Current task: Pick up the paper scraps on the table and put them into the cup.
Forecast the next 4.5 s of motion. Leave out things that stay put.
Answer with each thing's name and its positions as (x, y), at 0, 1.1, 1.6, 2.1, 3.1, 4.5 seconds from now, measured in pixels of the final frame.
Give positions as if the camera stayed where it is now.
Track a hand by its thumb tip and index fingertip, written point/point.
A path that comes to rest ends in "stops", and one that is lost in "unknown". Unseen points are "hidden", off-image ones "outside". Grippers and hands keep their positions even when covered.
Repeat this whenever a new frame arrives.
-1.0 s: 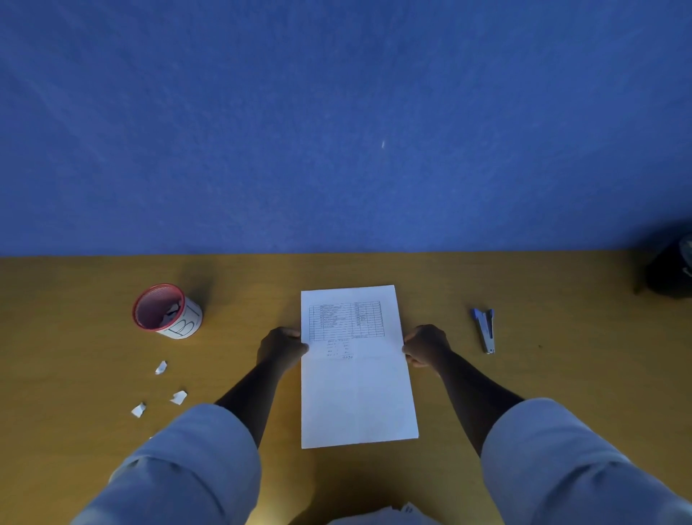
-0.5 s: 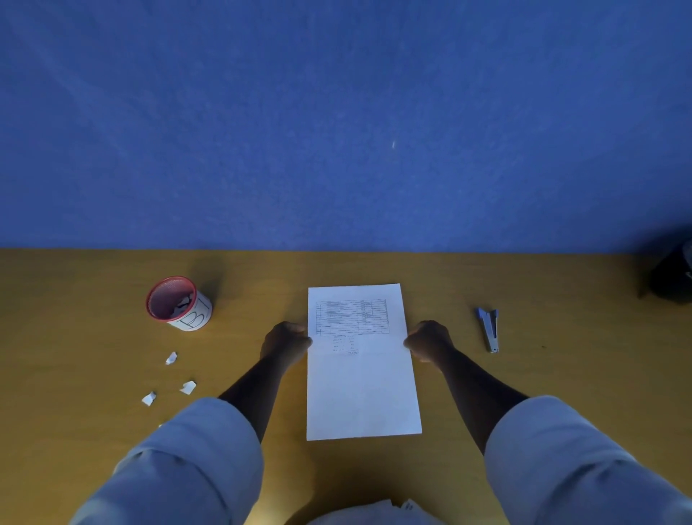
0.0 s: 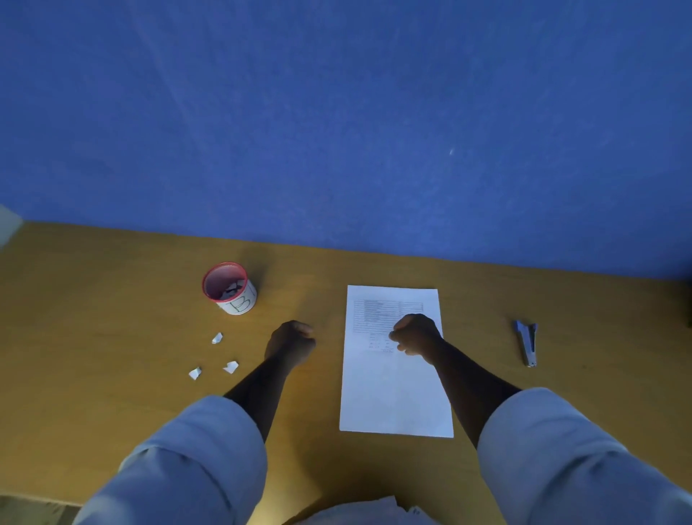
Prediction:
small white paper scrap: (195, 373) (191, 373) (193, 370) (189, 324) hidden hidden
small white paper scrap: (231, 367) (231, 367) (228, 368) (199, 331) hidden hidden
small white paper scrap: (217, 338) (217, 338) (217, 338) (217, 338) (217, 338) (242, 353)
small white paper scrap: hidden (199, 402) (199, 402) (199, 402) (199, 402) (206, 374)
left hand: (313, 341)/(311, 330) (197, 376)/(186, 364) (195, 374)/(192, 366) (186, 327)/(186, 326) (193, 332)/(186, 330) (210, 374)/(206, 371)
right hand: (398, 338)/(394, 339) (252, 351)/(252, 348) (227, 366)/(234, 355) (206, 330)/(206, 326) (201, 327)/(189, 318) (240, 355)/(230, 343)

